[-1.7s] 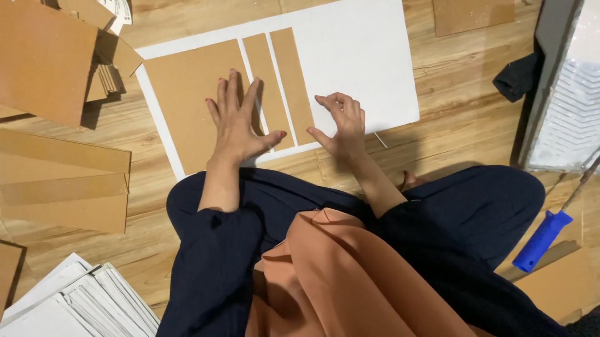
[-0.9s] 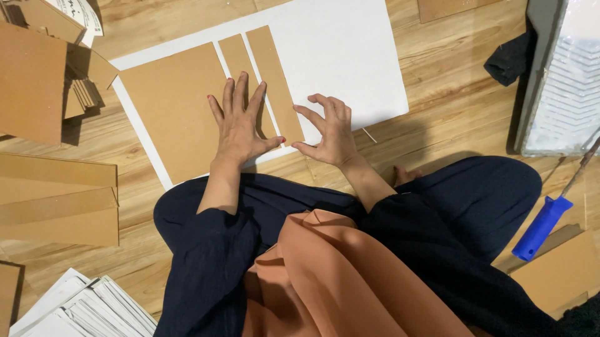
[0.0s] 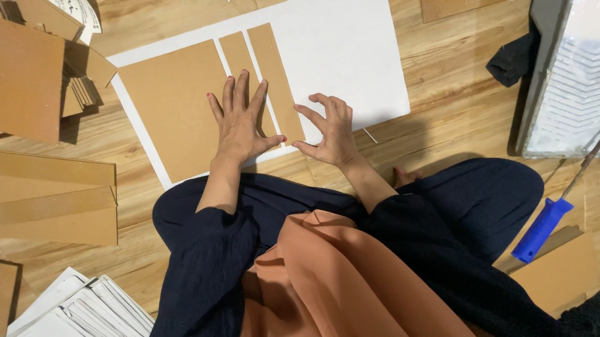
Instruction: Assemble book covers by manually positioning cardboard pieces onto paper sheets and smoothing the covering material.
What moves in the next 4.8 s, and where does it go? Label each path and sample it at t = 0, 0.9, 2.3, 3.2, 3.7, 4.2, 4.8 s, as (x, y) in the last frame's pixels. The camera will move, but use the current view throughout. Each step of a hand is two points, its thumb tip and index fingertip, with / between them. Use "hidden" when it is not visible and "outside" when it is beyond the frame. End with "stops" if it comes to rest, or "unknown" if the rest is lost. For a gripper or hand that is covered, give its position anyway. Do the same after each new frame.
left hand: (285, 141)/(267, 83) (287, 141)/(266, 85) (259, 147)/(242, 102) (257, 147)/(242, 102) (258, 147)/(242, 102) (224, 128)/(199, 96) (178, 184)/(143, 136)
right hand: (293, 145)/(294, 108) (293, 145)/(294, 107) (278, 153)/(280, 136) (279, 152)/(278, 136) (279, 151)/(279, 137) (283, 150)/(283, 132) (256, 167)/(254, 151)

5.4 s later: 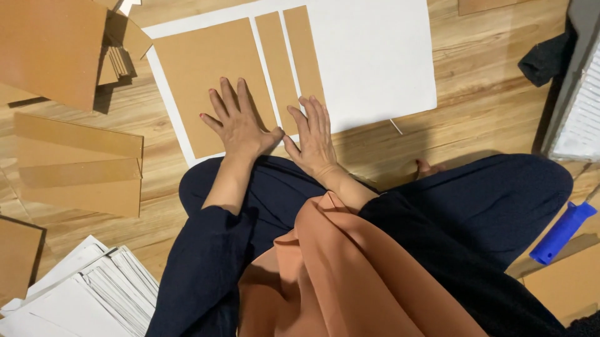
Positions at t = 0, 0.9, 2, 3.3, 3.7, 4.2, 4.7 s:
left hand: (280, 132)/(241, 83) (281, 133)/(237, 75) (281, 135)/(236, 75) (275, 129)/(269, 84) stops
right hand: (284, 134)/(289, 107) (285, 133)/(282, 107) (284, 135)/(281, 108) (297, 128)/(296, 103) stops

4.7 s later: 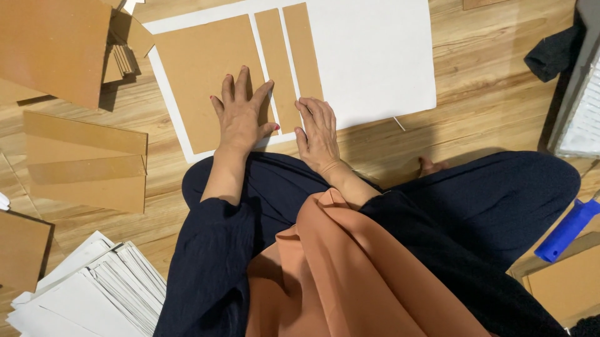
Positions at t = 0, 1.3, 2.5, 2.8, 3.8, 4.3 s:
left hand: (276, 128)/(270, 84) (257, 63)/(251, 29) (256, 70)/(258, 36) (256, 68)/(258, 36) (253, 64)/(246, 33) (311, 121)/(294, 58)
right hand: (297, 126)/(297, 102) (300, 61)/(294, 43) (300, 56)/(284, 33) (300, 57)/(284, 33) (299, 51)/(292, 22) (313, 120)/(324, 72)

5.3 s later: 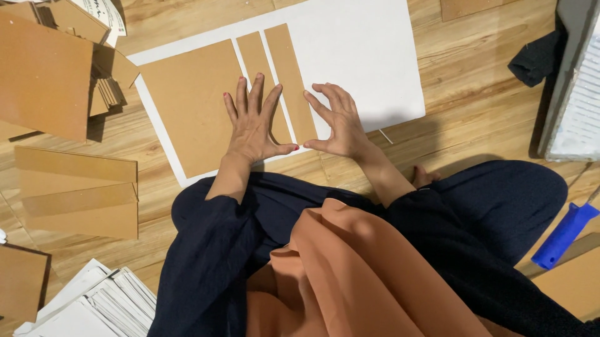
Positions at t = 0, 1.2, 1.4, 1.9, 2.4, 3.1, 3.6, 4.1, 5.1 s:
large brown cardboard panel: (37, 76) (37, 76) (37, 76) (37, 76) (37, 76) (37, 76) (37, 76) (29, 75) (397, 86)
left hand: (298, 149)/(281, 86) (299, 149)/(281, 84) (298, 148)/(280, 84) (298, 148)/(280, 84) (277, 126)/(266, 84) (64, 221)/(50, 194) (73, 187)/(44, 168) (83, 129)/(86, 126) (376, 181)/(378, 177)
right hand: (303, 147)/(305, 92) (303, 148)/(306, 92) (302, 148)/(304, 92) (301, 148)/(304, 91) (296, 155)/(301, 100) (151, 209)/(133, 194) (180, 172)/(170, 151) (291, 149)/(285, 136) (379, 130)/(363, 123)

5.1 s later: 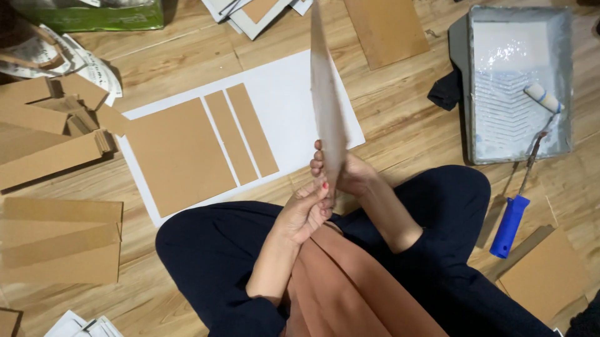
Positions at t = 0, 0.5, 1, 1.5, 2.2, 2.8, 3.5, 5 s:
large brown cardboard panel: (328, 108) (307, 96) (297, 101) (296, 105) (291, 106) stops
left hand: (329, 186)/(330, 183) (237, 139)/(239, 123) (276, 142)/(257, 111) (280, 146)/(262, 113) stops
right hand: (328, 148)/(315, 145) (346, 93)/(349, 93) (334, 100)/(338, 98) (330, 102)/(335, 102) (328, 104)/(336, 102) stops

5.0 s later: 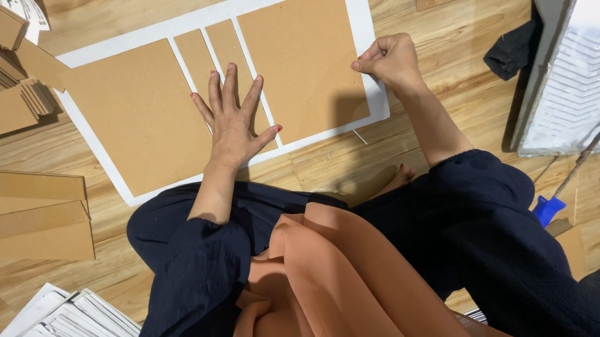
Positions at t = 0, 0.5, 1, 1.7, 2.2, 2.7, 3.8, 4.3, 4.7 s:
right hand: (350, 65)/(362, 64) (350, 66)/(362, 64) (351, 66)/(363, 65) (350, 66)/(364, 63) (354, 65)/(344, 56) (358, 90)/(334, 59) (318, 101)/(314, 53) (321, 106)/(307, 51) (318, 106)/(307, 50)

